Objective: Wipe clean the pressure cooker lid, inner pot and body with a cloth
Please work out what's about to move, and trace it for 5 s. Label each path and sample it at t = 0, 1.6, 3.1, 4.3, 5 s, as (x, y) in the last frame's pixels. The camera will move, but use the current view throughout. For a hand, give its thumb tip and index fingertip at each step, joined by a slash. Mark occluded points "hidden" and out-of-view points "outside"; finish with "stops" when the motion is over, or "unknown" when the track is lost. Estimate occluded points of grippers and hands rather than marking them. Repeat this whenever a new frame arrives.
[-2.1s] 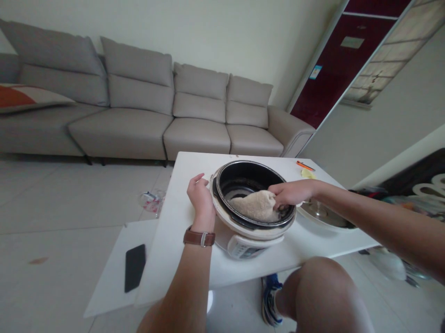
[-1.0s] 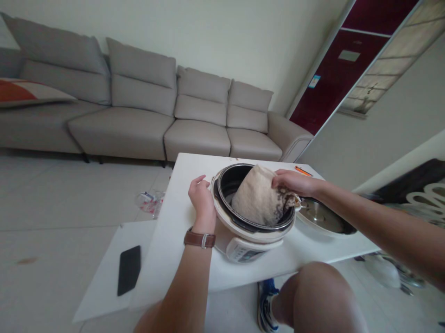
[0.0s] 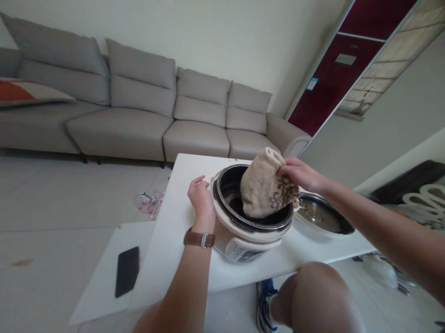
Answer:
beige patterned cloth: (266, 186) (346, 222) (308, 255) stops
gold inner pot with black lining: (245, 197) (245, 197) (245, 197) (245, 197) (261, 162)
white and gold pressure cooker body: (249, 230) (249, 230) (257, 232) (263, 189) (273, 188)
left hand: (207, 184)/(207, 177) (209, 186)/(206, 179) (235, 238)/(217, 206) (233, 196)/(228, 182) (227, 199)/(230, 192)
right hand: (275, 176)/(273, 179) (351, 210)/(346, 213) (284, 232)/(282, 213) (273, 190)/(278, 180) (276, 167)/(283, 170)

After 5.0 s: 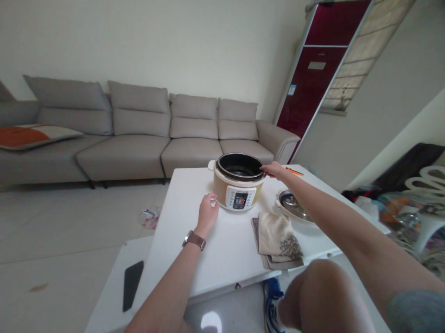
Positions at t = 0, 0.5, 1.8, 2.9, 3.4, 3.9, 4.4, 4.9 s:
beige patterned cloth: (277, 240) (277, 240) (277, 240) (277, 240) (280, 241) (280, 243) (256, 211) (259, 205)
gold inner pot with black lining: (241, 166) (239, 167) (261, 248) (225, 244) (224, 239) (223, 236) (219, 232) (216, 230)
left hand: (216, 204)/(218, 197) (212, 210)/(217, 205) (240, 271)/(239, 250) (209, 219)/(193, 239) (208, 214)/(192, 235) (205, 213)/(192, 234) (204, 209)/(191, 227) (198, 208)/(189, 227)
right hand: (259, 170)/(264, 171) (259, 169)/(261, 167) (275, 192)/(277, 193) (259, 215)/(265, 223) (291, 236)/(294, 237) (282, 227)/(282, 230) (247, 225)/(245, 211) (250, 217)/(240, 205)

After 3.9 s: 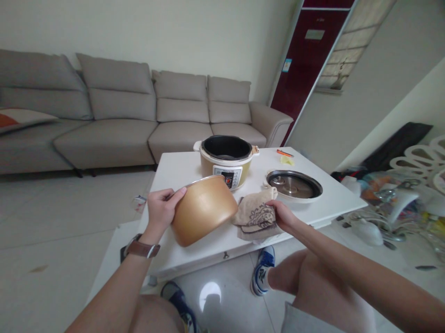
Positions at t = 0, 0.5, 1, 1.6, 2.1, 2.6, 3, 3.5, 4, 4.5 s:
beige patterned cloth: (257, 213) (225, 181) (227, 179) (227, 182) (239, 182) (227, 185) (231, 186) (232, 191) stops
left hand: (184, 188)/(171, 208) (183, 184)/(170, 202) (178, 185)/(169, 203) (181, 186)/(172, 203) (185, 185)/(176, 202) (187, 185)/(178, 202) stops
right hand: (264, 202)/(264, 204) (227, 199)/(226, 186) (230, 192)/(222, 182) (232, 201)/(226, 178) (239, 190)/(231, 184) (237, 206)/(226, 186) (246, 192)/(234, 185) (239, 186)/(241, 187) (240, 187)/(241, 185) (240, 186)/(245, 184)

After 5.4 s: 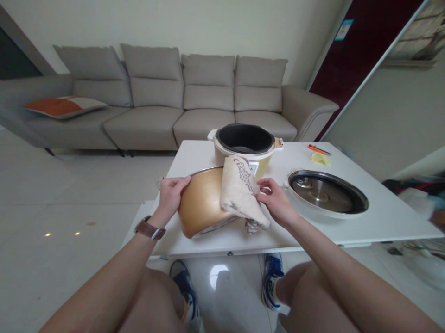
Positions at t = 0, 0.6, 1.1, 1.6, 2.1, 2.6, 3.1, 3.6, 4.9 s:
beige patterned cloth: (241, 191) (239, 188) (248, 185) (255, 192) (247, 187) (246, 185) (248, 184) (248, 184) (255, 185)
right hand: (256, 197)/(258, 184) (236, 214)/(243, 178) (248, 199)/(244, 182) (253, 190)/(249, 193) (251, 202)/(243, 194) (244, 205)/(242, 183) (246, 200)/(242, 186) (247, 201)/(243, 192) (253, 189)/(249, 195)

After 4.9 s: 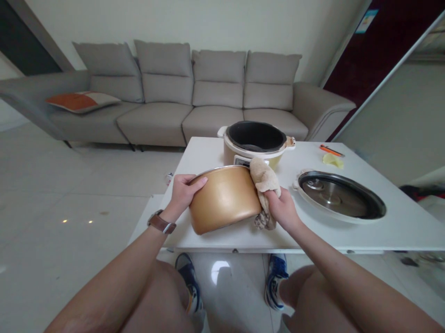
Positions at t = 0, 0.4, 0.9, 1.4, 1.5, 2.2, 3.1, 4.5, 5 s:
beige patterned cloth: (265, 184) (238, 196) (258, 180) (262, 178) stops
gold inner pot with black lining: (225, 199) (209, 206) (223, 198) (227, 198) stops
right hand: (263, 188)/(259, 193) (245, 220)/(230, 193) (257, 191)/(253, 181) (260, 188)/(256, 182) stops

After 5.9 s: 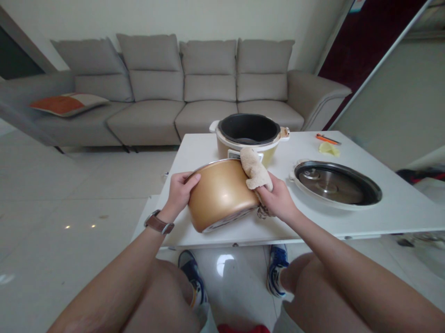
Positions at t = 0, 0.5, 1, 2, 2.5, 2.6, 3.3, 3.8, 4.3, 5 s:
beige patterned cloth: (255, 172) (255, 173) (235, 189) (258, 172) (245, 180) (238, 186) (248, 179) (257, 176) (254, 172) (259, 177)
gold inner pot with black lining: (222, 194) (222, 195) (208, 201) (224, 194) (217, 197) (211, 200) (220, 198) (225, 198) (222, 191) (222, 196)
left hand: (202, 175)/(194, 188) (202, 176)/(195, 188) (202, 175)/(195, 189) (196, 173)/(188, 189) (197, 172)/(190, 189) (197, 172)/(189, 189) (201, 171)/(193, 189) (210, 166)/(202, 184) (204, 168)/(198, 187) (198, 174)/(191, 192)
right hand: (253, 183)/(250, 177) (254, 183)/(250, 177) (244, 213)/(228, 186) (257, 183)/(253, 183) (250, 200)/(241, 173) (245, 208)/(233, 179) (255, 200)/(249, 171) (258, 192)/(254, 178) (258, 191)/(256, 168) (261, 190)/(255, 180)

